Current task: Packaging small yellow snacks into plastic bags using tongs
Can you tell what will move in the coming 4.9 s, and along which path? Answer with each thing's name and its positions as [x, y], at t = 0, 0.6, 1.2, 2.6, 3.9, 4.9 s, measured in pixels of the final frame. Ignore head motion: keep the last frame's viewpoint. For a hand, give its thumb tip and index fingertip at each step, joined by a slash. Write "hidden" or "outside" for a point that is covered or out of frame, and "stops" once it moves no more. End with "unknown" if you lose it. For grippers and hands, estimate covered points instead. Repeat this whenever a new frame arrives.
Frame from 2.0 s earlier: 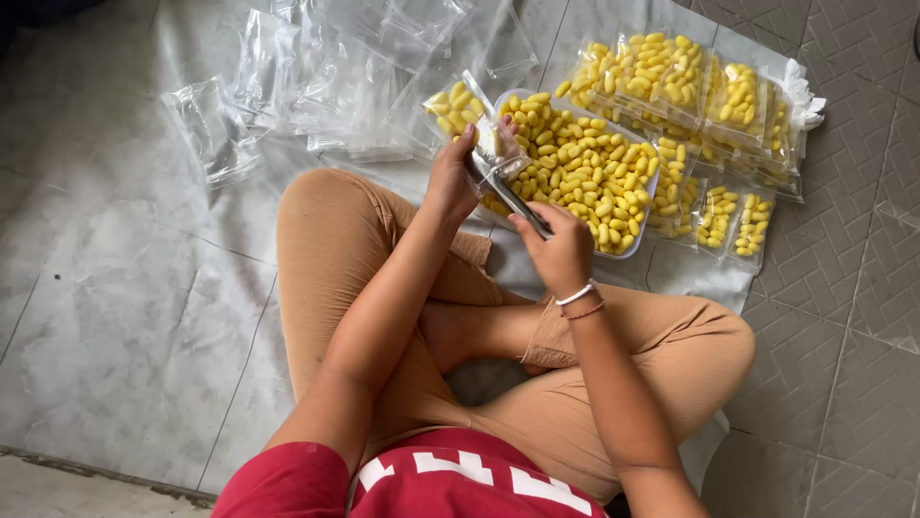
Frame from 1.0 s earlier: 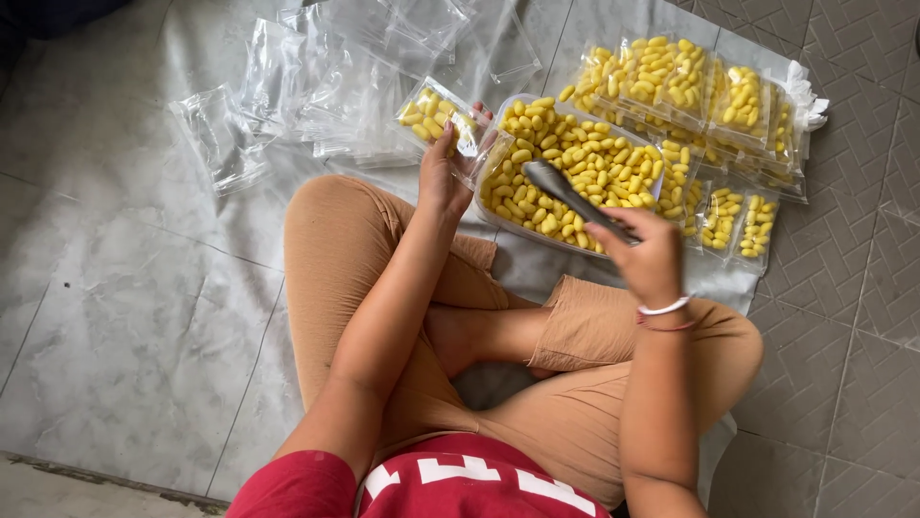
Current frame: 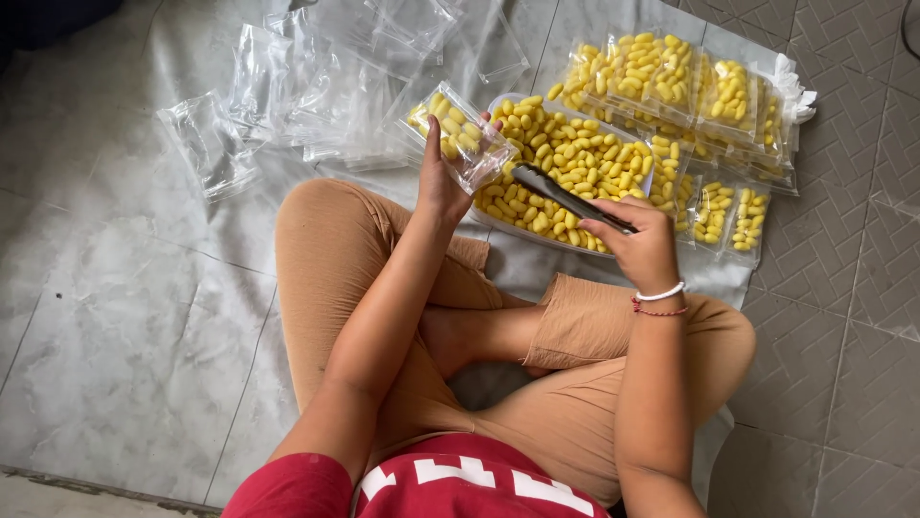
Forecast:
metal tongs: [572, 201] [561, 204] [575, 171] [616, 190] [541, 191] [581, 188]
left hand: [428, 117]/[467, 114] [461, 123]/[485, 124] [451, 122]/[475, 123] [440, 121]/[467, 116] [456, 133]/[482, 129] [451, 123]/[473, 119]
right hand: [581, 222]/[587, 202] [573, 233]/[585, 197] [579, 194]/[596, 177] [616, 220]/[636, 194] [544, 211]/[554, 196] [586, 209]/[598, 199]

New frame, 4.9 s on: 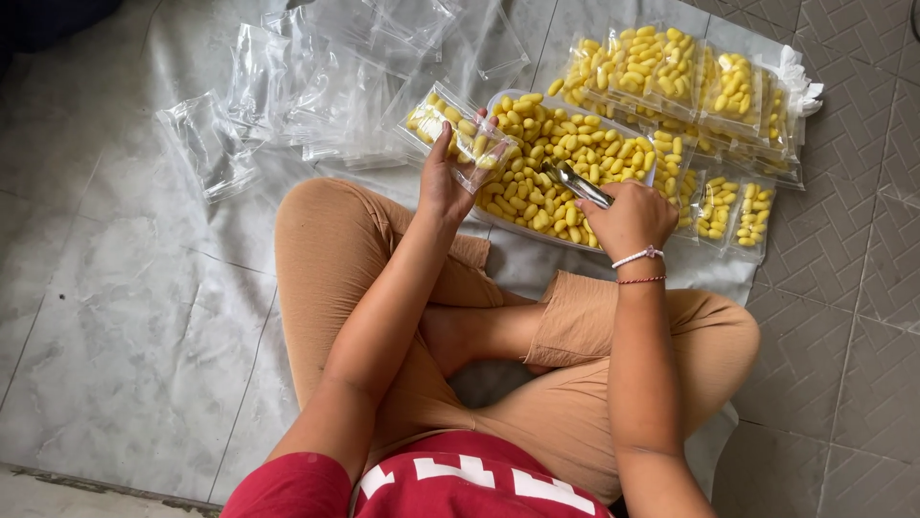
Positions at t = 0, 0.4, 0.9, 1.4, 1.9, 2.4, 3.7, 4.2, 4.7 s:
metal tongs: [581, 186] [608, 163] [523, 184] [527, 198] [532, 196] [540, 204] [545, 197] [543, 198] [536, 202]
left hand: [447, 122]/[470, 118] [443, 122]/[468, 115] [440, 128]/[465, 115] [434, 122]/[460, 111] [446, 121]/[467, 114] [445, 117]/[471, 115] [470, 135]/[469, 132] [452, 117]/[483, 115] [467, 128]/[493, 123]
right hand: [585, 207]/[598, 197] [615, 187]/[628, 176] [523, 206]/[539, 194] [532, 219]/[546, 199] [538, 218]/[550, 201] [547, 226]/[558, 203] [549, 223]/[564, 198] [548, 225]/[562, 200] [545, 227]/[556, 200]

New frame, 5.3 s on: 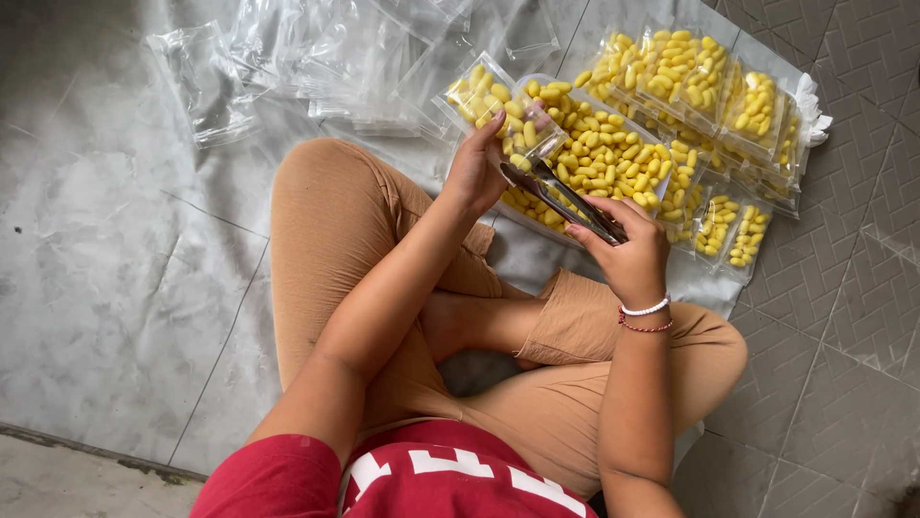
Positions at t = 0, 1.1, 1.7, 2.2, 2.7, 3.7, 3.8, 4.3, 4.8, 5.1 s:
metal tongs: [563, 200] [573, 199] [583, 202] [628, 167] [600, 191] stops
clear plastic bag of yellow snacks: [500, 112] [504, 111] [504, 114] [492, 109] [524, 158] [562, 413] [541, 429] [548, 397] [544, 390] [559, 387]
left hand: [505, 108]/[524, 103] [530, 126]/[516, 93] [530, 127]/[516, 93] [469, 90]/[508, 86] [500, 155]/[537, 148] [497, 382]/[533, 339] [529, 400]/[535, 359] [539, 343]/[527, 338] [553, 356]/[543, 349] [584, 368]/[573, 354]
right hand: [568, 226]/[583, 198] [577, 224]/[593, 198] [587, 229]/[602, 200] [620, 197]/[639, 190] [564, 191]/[553, 195] [628, 389]/[610, 376] [588, 400]/[572, 407] [578, 382]/[574, 385] [559, 368]/[562, 365] [580, 361]/[582, 364]

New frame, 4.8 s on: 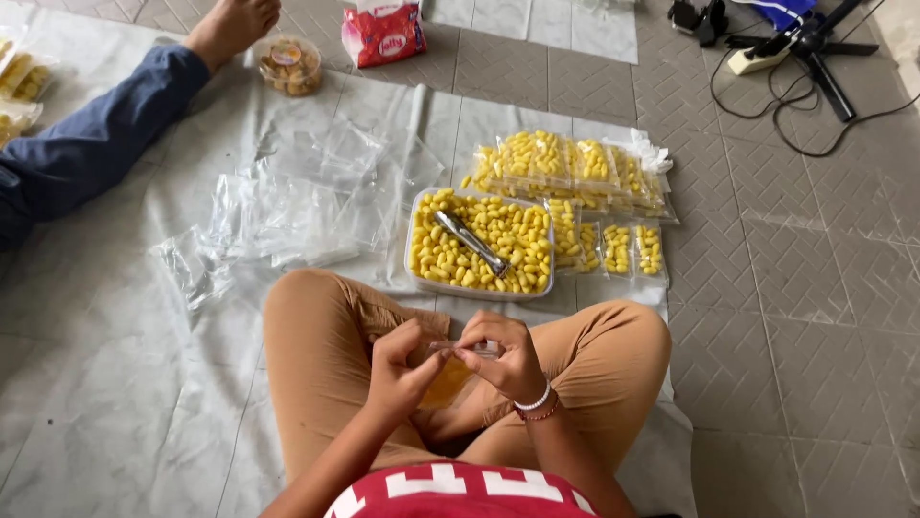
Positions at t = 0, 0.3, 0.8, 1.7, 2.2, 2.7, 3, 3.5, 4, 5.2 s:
clear plastic bag of yellow snacks: [450, 374] [455, 365] [453, 366] [449, 365] [451, 366] [454, 378] [455, 359] [452, 364] [565, 263] [589, 232]
left hand: [450, 349]/[443, 347] [464, 344]/[457, 339] [457, 343]/[448, 347] [461, 355]/[454, 355] [456, 352]/[456, 349] [464, 362]/[456, 363] [460, 353]/[457, 350] [453, 353]/[459, 351] [407, 310]/[419, 300] [374, 292]/[391, 290]
right hand: [450, 351]/[456, 351] [463, 342]/[468, 346] [460, 346]/[464, 348] [462, 351]/[466, 356] [466, 350]/[471, 357] [467, 358]/[470, 361] [475, 349]/[483, 356] [463, 353]/[474, 359] [618, 256]/[619, 264] [600, 222]/[613, 226]

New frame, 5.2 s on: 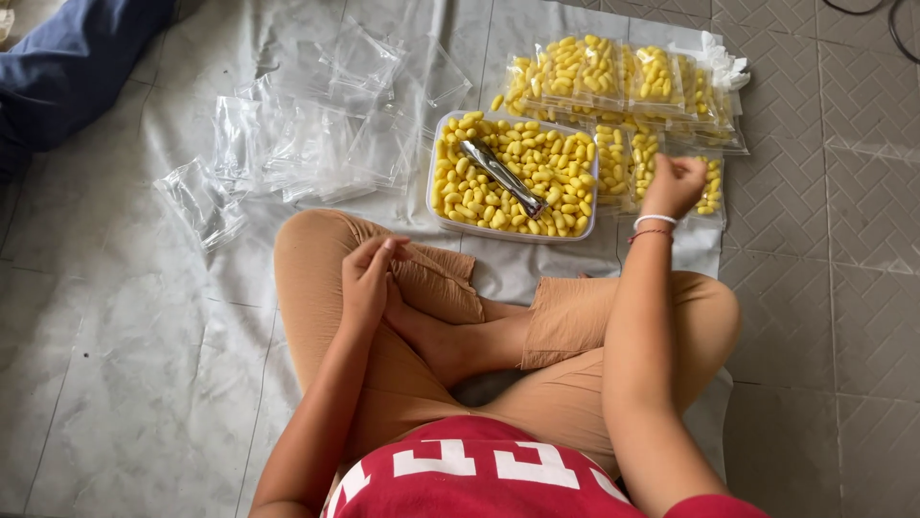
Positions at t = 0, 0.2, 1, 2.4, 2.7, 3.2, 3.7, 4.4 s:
empty clear plastic bag: hidden hidden hidden [451, 155] [456, 156] [463, 156] [459, 157] [480, 160]
left hand: [390, 241]/[409, 238] [373, 181]/[394, 179] [386, 161]/[374, 158] [453, 155]/[465, 154] [463, 162]/[471, 161] [464, 162]/[470, 164] [417, 145]/[479, 151] [476, 167]/[477, 171]
right hand: [655, 155]/[670, 159] [513, 181]/[531, 171] [525, 187]/[545, 172] [464, 209]/[456, 161] [471, 196]/[466, 162] [460, 191]/[473, 158] [473, 195]/[465, 172] [474, 190]/[482, 166]

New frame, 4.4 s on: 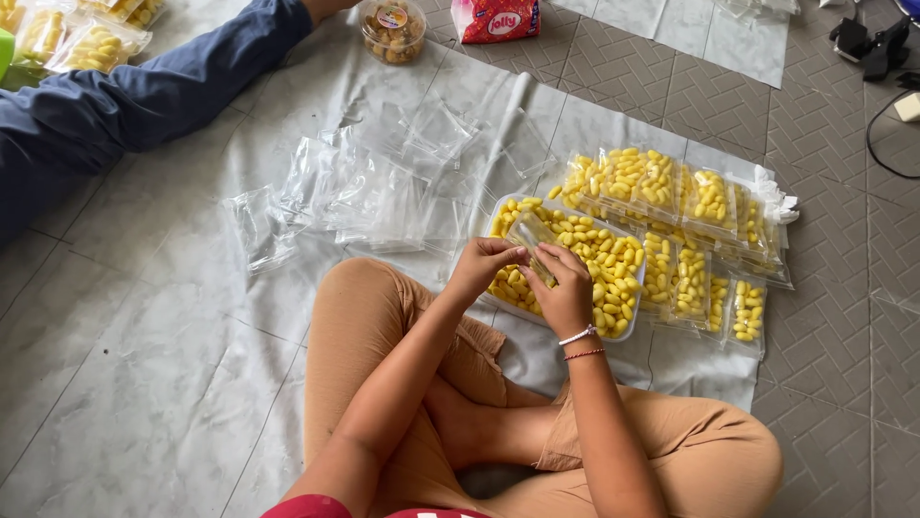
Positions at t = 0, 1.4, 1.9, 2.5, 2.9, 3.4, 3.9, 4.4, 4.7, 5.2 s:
empty clear plastic bag: [533, 245] [527, 242] [487, 227] [496, 230] [495, 231] [482, 228] [478, 232] [444, 224] [435, 225] [438, 228]
left hand: [528, 250]/[528, 253] [539, 272]/[532, 231] [489, 228]/[517, 213] [507, 235]/[520, 214] [493, 230]/[525, 216] [468, 220]/[510, 199] [457, 232]/[510, 217] [406, 203]/[449, 202] [399, 206]/[443, 205] [407, 211]/[445, 213]
right hand: [521, 270]/[533, 250] [557, 256]/[541, 252] [522, 260]/[529, 261] [524, 262]/[522, 254] [524, 261]/[516, 251] [518, 264]/[502, 248] [521, 259]/[497, 256] [550, 291]/[579, 273] [568, 290]/[590, 277] [571, 287]/[582, 266]

